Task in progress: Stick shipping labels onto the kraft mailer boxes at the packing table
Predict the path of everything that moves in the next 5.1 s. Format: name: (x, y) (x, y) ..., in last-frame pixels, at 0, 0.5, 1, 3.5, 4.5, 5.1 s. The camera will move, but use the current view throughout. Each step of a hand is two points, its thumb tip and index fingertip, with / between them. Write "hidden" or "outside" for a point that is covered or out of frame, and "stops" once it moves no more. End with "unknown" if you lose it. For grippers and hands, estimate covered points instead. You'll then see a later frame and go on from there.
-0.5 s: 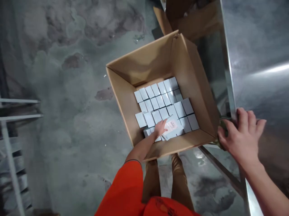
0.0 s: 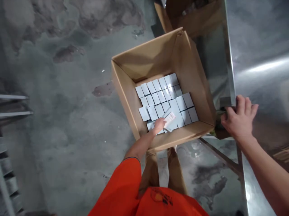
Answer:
strip of shipping labels: (169, 119) (164, 152) outside (212, 185) (211, 160) (211, 161)
left hand: (166, 123)/(165, 123) (159, 169)/(159, 163) outside (204, 161)/(206, 168) (171, 142)/(171, 144) (179, 141)/(179, 148)
right hand: (221, 114)/(225, 110) (199, 132)/(199, 129) outside outside (223, 178)/(218, 168) (227, 185)/(220, 174)

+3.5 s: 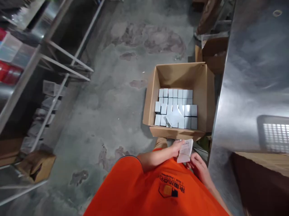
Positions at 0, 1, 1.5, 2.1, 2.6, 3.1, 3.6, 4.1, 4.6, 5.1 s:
strip of shipping labels: (185, 151) (189, 133) (188, 129) (188, 129) (186, 136) (195, 160) outside outside outside outside
left hand: (186, 139)/(186, 142) (170, 122)/(169, 124) (175, 122)/(174, 125) (187, 124)/(190, 123) (187, 129)/(188, 130) (201, 153)/(197, 152) outside outside outside outside
right hand: (192, 155)/(193, 162) (192, 136)/(192, 136) (191, 134)/(191, 134) (190, 135)/(190, 133) (189, 142)/(189, 141) (202, 195)/(198, 189) outside outside outside outside

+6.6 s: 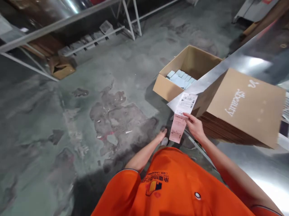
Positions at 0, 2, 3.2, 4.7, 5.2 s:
strip of shipping labels: (182, 117) (248, 117) (245, 115) (246, 111) (246, 110)
pen: hidden outside hidden (265, 128) (269, 129)
right hand: (185, 119)/(182, 115) outside unknown

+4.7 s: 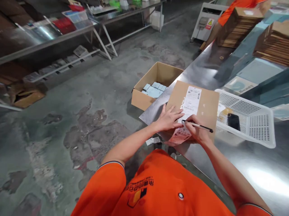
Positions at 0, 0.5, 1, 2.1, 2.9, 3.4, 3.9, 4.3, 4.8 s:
strip of shipping labels: (188, 113) (188, 112) (188, 114) (188, 113) (188, 112) (190, 118) (196, 131) (195, 127) (195, 121)
pen: (198, 125) (199, 126) (205, 126) (203, 126) (203, 126) (250, 113) (242, 112) (237, 112) (232, 111)
left hand: (182, 125)/(185, 115) (182, 125)/(185, 114) (182, 125)/(185, 115) (182, 126)/(184, 116) (182, 126)/(184, 116) (185, 126)/(186, 121) (189, 136)/(193, 132) (191, 125)/(186, 127) (195, 121)/(189, 120)
right hand: (187, 123)/(188, 125) (188, 124)/(189, 126) (191, 122)/(192, 125) (191, 124)/(192, 126) (190, 125)/(191, 127) (238, 106)/(245, 109) (200, 116)/(206, 110) (227, 109)/(226, 109) (223, 115)/(220, 115)

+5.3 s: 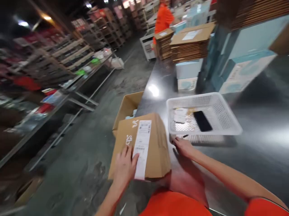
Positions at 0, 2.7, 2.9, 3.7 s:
strip of shipping labels: (142, 149) (182, 157) outside outside
pen: (183, 137) (184, 154) (184, 154) hidden
flat kraft mailer box: (136, 147) (136, 147) (136, 147) (129, 145)
right hand: (177, 143)/(174, 141) (185, 149)/(190, 163) outside (128, 147)/(134, 140)

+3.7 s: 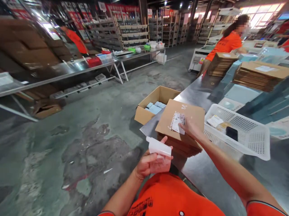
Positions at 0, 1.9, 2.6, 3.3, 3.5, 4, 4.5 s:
strip of shipping labels: (160, 156) (177, 149) (186, 155) (186, 158) (178, 143) (167, 139) (196, 170)
flat kraft mailer box: (181, 122) (233, 189) (231, 182) (231, 182) (231, 182) (231, 182) hidden
flat kraft mailer box: hidden (191, 126) (191, 126) (191, 126) (191, 126) (189, 126) (234, 186)
left hand: (156, 153)/(166, 141) (180, 139)/(177, 137) (188, 158)/(181, 157) (185, 150)/(176, 154) (175, 156)/(171, 154) (171, 134)/(171, 134) (188, 162)/(191, 164)
right hand: (179, 123)/(183, 121) (263, 209)/(264, 202) (197, 127)/(193, 123) (194, 141)/(193, 144) (191, 122)/(193, 119) (194, 126)/(199, 118) (257, 204)/(259, 204)

